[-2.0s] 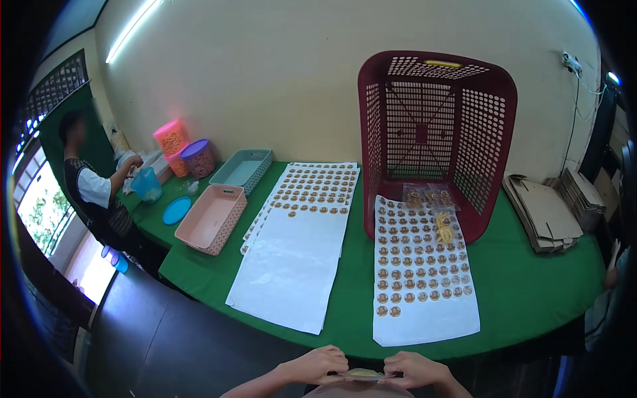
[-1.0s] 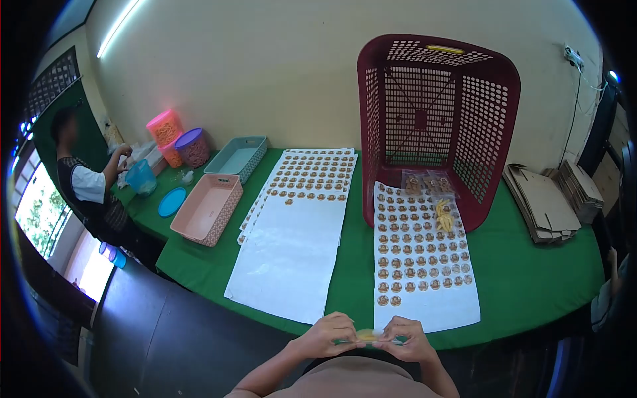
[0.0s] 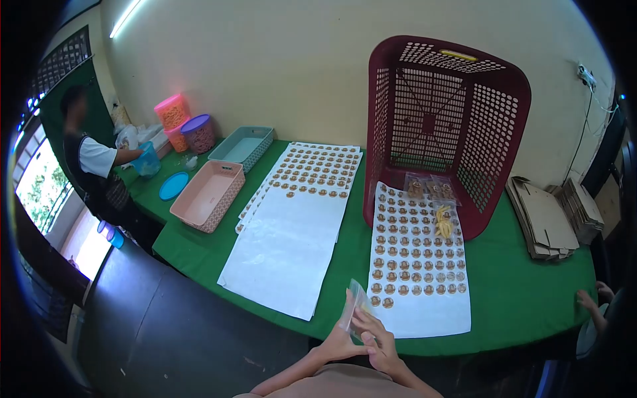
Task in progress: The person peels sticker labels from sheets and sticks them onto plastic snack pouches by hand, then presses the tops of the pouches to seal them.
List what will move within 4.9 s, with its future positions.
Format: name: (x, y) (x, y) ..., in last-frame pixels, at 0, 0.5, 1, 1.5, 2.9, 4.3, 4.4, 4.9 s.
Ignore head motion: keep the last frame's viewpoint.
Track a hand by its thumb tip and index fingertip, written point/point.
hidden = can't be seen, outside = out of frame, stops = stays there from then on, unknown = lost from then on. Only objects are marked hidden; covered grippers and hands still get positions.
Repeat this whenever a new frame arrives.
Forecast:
clear pouch of yellow snack sticks: (355, 309) (364, 328) (358, 327) (362, 328) (368, 324) (300, 344) (296, 346) (311, 331)
left hand: (376, 344)/(349, 293) (367, 314)/(368, 315) (351, 325)/(351, 325) (353, 320)/(350, 301) (368, 326)/(370, 316) (284, 323)/(274, 328) (280, 323)/(276, 328) (279, 336)/(276, 307)
right hand: (360, 332)/(359, 323) (369, 317)/(363, 307) (372, 330)/(376, 329) (386, 314)/(384, 313) (378, 317)/(377, 321) (302, 331)/(300, 335) (304, 334)/(297, 333) (317, 333)/(312, 325)

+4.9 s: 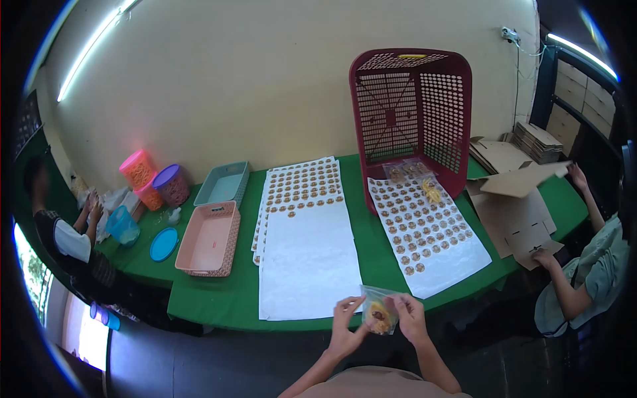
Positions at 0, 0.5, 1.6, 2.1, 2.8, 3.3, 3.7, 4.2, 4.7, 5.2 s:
clear pouch of yellow snack sticks: (379, 311) (385, 320) (414, 242) (417, 233) (414, 187) stops
left hand: (370, 318)/(356, 295) (383, 303)/(386, 300) (417, 228)/(414, 229) (418, 215)/(416, 217) (340, 309)/(319, 309) (342, 333)/(324, 324) (332, 336)/(320, 323) (317, 328)/(318, 317) (298, 263)/(292, 253) unknown
right hand: (397, 299)/(388, 297) (403, 298)/(405, 286) (423, 222)/(423, 221) (422, 208)/(424, 201) (408, 265)/(407, 248) (351, 306)/(350, 287) (340, 291)/(344, 282) (294, 234)/(294, 225) stops

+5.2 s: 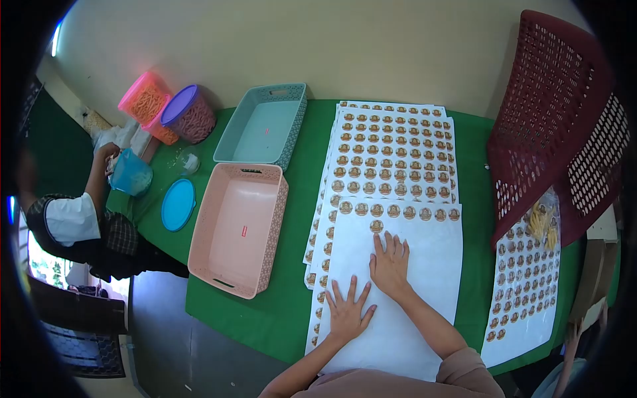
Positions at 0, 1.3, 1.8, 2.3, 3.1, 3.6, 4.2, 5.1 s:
round brown sticker label: (376, 226) (381, 213) (375, 273) (319, 362) (449, 380) (463, 337) (482, 312) (444, 332)
mostly empty white sticker sheet: (394, 290) (394, 290) (394, 290) (394, 290) (390, 301) (390, 292) (393, 270) (382, 277)
right hand: (374, 257)/(379, 236) (388, 211)/(388, 211) (380, 275)/(376, 274) (315, 387)/(309, 385) (410, 385)/(444, 378) (436, 352)/(464, 340) (457, 329)/(484, 312) (420, 348)/(447, 334)

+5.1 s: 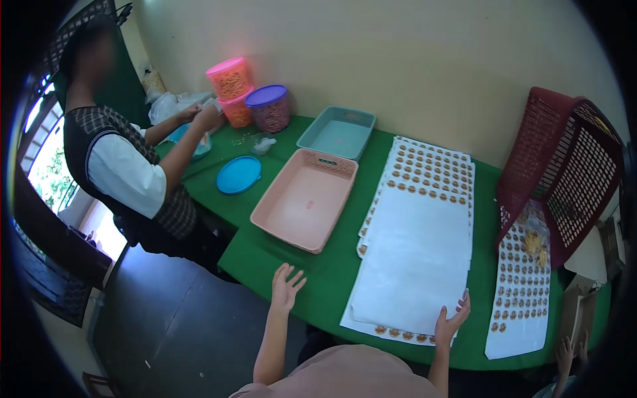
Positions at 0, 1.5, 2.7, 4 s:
round brown sticker label: (466, 294) (345, 214) (343, 214) (276, 234)
clear pouch of yellow snack sticks: hidden (303, 178) (263, 207) (272, 229)
left hand: (289, 266)/(284, 262) (292, 186)/(293, 177) (268, 203)/(269, 198) (268, 232)/(276, 220)
right hand: (445, 311)/(468, 295) (325, 225)/(348, 216) (324, 226)/(347, 215) (282, 230)/(280, 230)

